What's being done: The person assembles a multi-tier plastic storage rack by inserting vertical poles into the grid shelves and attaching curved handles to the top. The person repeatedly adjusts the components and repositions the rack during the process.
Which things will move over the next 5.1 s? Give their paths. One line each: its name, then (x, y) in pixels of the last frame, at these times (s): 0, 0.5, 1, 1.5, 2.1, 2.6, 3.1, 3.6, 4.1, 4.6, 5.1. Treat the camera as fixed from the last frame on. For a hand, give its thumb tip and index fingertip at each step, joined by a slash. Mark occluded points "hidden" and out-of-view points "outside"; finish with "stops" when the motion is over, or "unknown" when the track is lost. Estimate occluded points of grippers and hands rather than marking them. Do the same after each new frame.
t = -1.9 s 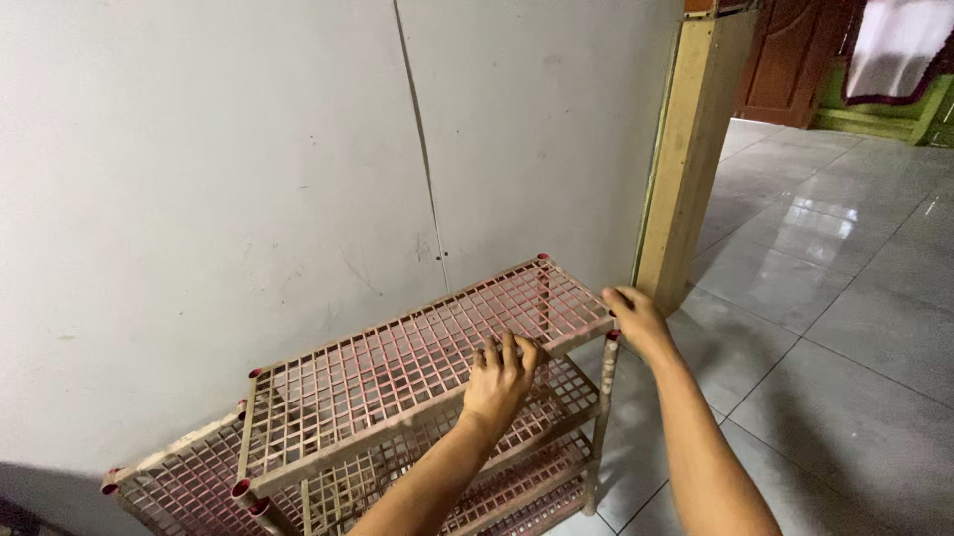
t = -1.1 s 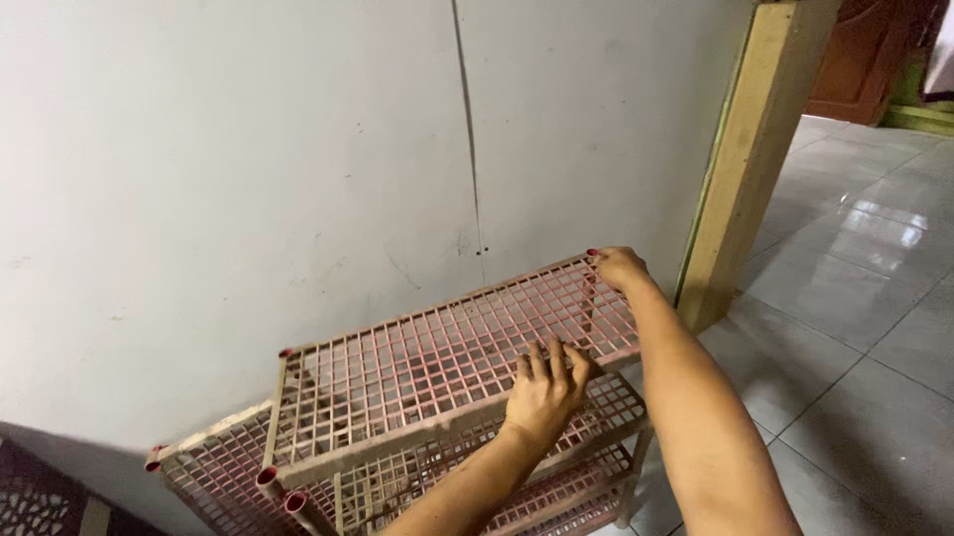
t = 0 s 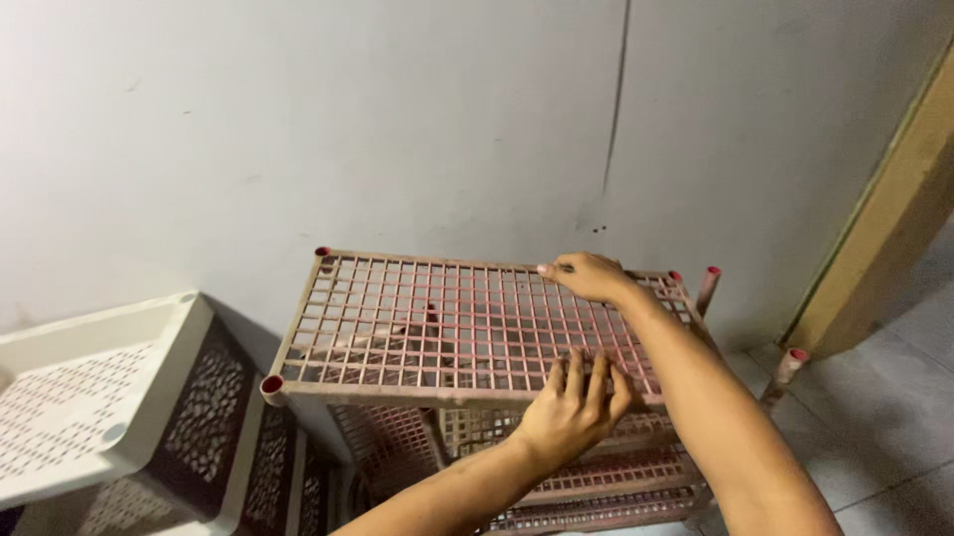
pink plastic grid shelf: (477, 328) (377, 360) (303, 399) (271, 413) (286, 438) (321, 431) (350, 436) (361, 432) (364, 417) stops
left hand: (608, 398)/(611, 366) (456, 490)/(474, 447) (264, 481)/(268, 443) (185, 432)/(193, 410) (216, 446)/(220, 428) (277, 448)/(269, 436) (316, 447)/(309, 439) (325, 438)/(323, 426) (324, 416)/(324, 411) (326, 418)/(324, 409) (335, 434)/(314, 428)
right hand: (540, 270)/(557, 276) (491, 316)/(505, 327) (450, 396)/(475, 380) (402, 457)/(412, 460) (367, 460)/(396, 420) (377, 426)/(404, 395) (394, 431)/(420, 405) (403, 426)/(428, 400) (402, 415)/(427, 392) (396, 430)/(424, 398) (397, 457)/(421, 422)

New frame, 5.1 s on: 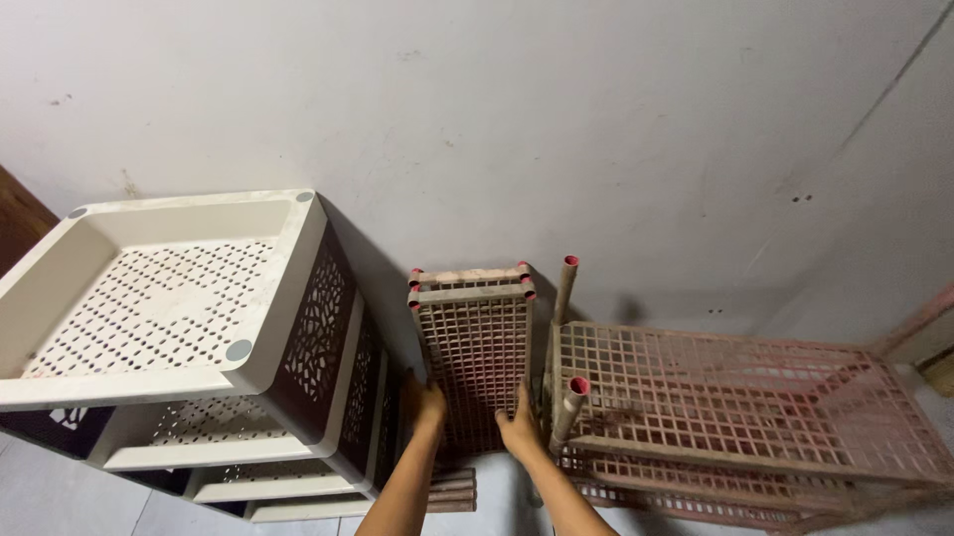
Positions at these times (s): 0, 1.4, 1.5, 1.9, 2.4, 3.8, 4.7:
short pink plastic pole: (569, 411) (569, 411) (569, 411) (581, 401) (580, 403) (578, 398) (578, 386)
left hand: (430, 373)/(406, 363) (579, 443)/(573, 420) (577, 445)/(570, 423) stops
right hand: (498, 410)/(525, 375) (564, 415)/(588, 426) (565, 416)/(585, 426) (569, 423)/(578, 424) (563, 396)/(567, 400) (549, 392)/(572, 418) (554, 385)/(562, 415)

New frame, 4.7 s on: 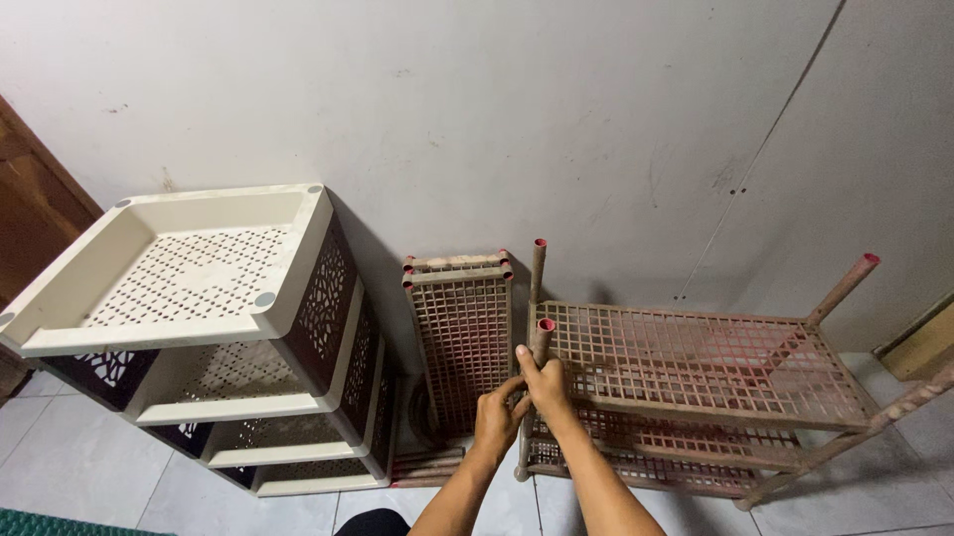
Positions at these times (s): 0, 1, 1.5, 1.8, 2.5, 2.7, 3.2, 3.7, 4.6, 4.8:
short pink plastic pole: (541, 351) (540, 369) (439, 424) (438, 453) stops
left hand: (533, 396)/(527, 375) (496, 401)/(498, 389) (399, 441)/(402, 440) (398, 461)/(396, 459) (417, 477)/(418, 476) (421, 478)/(425, 483) (425, 485)/(413, 479) (421, 485)/(410, 470) (478, 360)/(481, 355) (512, 343)/(511, 332)
right hand: (521, 349)/(528, 375) (541, 355)/(529, 364) (485, 412)/(483, 411) (478, 450)/(482, 453) (473, 462)/(474, 448) (471, 468)/(474, 449) (468, 469)/(471, 447) (470, 471)/(480, 447) (489, 353)/(484, 347) (533, 309)/(531, 306)

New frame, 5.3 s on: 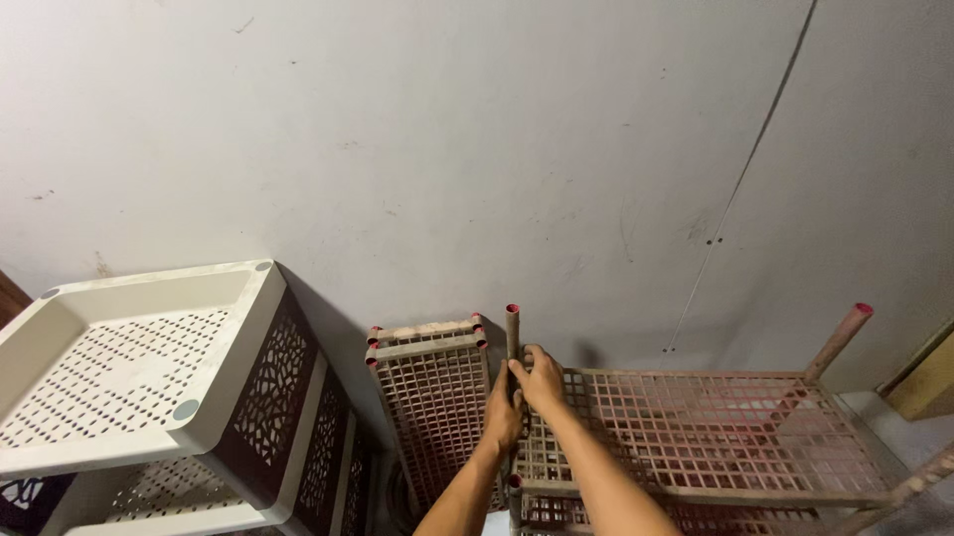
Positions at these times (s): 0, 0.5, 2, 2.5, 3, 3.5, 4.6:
short pink plastic pole: (513, 339) (514, 341) (522, 326) (504, 346) (405, 445) outside outside
left hand: (519, 389)/(503, 357) (519, 390)/(504, 361) (515, 395)/(503, 363) (469, 389)/(479, 381) (365, 482)/(376, 473) outside outside
right hand: (512, 359)/(527, 347) (505, 359)/(518, 363) (507, 347)/(524, 355) (482, 369)/(488, 368) (435, 419)/(435, 412) (446, 528)/(449, 520) outside

